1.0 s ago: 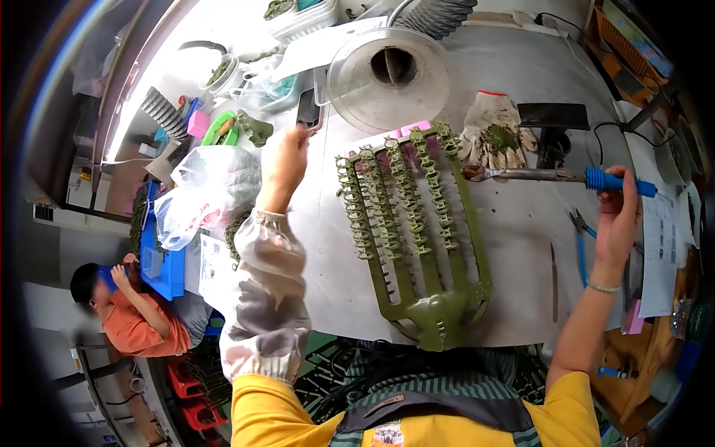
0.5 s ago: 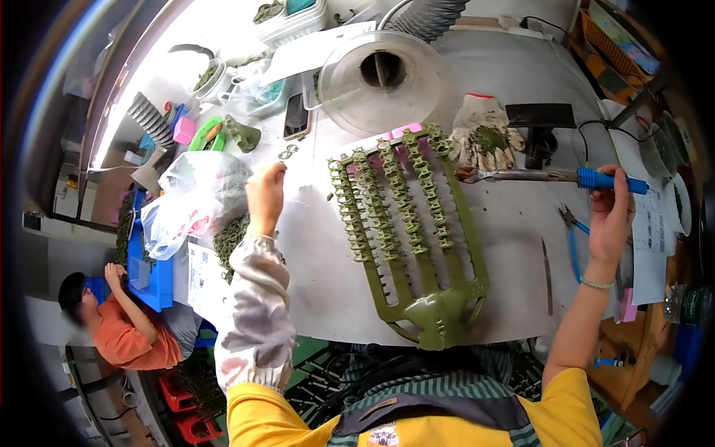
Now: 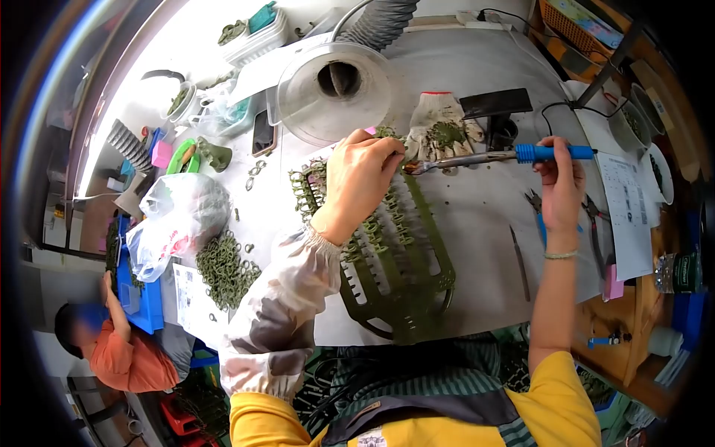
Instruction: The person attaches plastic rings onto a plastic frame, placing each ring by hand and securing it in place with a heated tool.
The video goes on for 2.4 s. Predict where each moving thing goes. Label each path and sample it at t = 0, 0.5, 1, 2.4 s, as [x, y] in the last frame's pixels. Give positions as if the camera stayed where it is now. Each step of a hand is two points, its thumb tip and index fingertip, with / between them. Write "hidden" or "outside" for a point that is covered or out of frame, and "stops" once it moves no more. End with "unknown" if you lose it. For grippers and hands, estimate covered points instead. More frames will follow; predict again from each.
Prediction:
blue-handled soldering iron: [503, 156] [513, 161] [517, 170] [505, 164]
small green plastic rings: [256, 171] [256, 171] [260, 167] [264, 227]
left hand: [399, 157]/[400, 151] [403, 160]/[404, 145] [256, 184]/[259, 164] [407, 169]/[408, 160]
right hand: [559, 143]/[549, 140] [574, 148]/[561, 145] [590, 157]/[576, 155] [564, 151]/[553, 148]

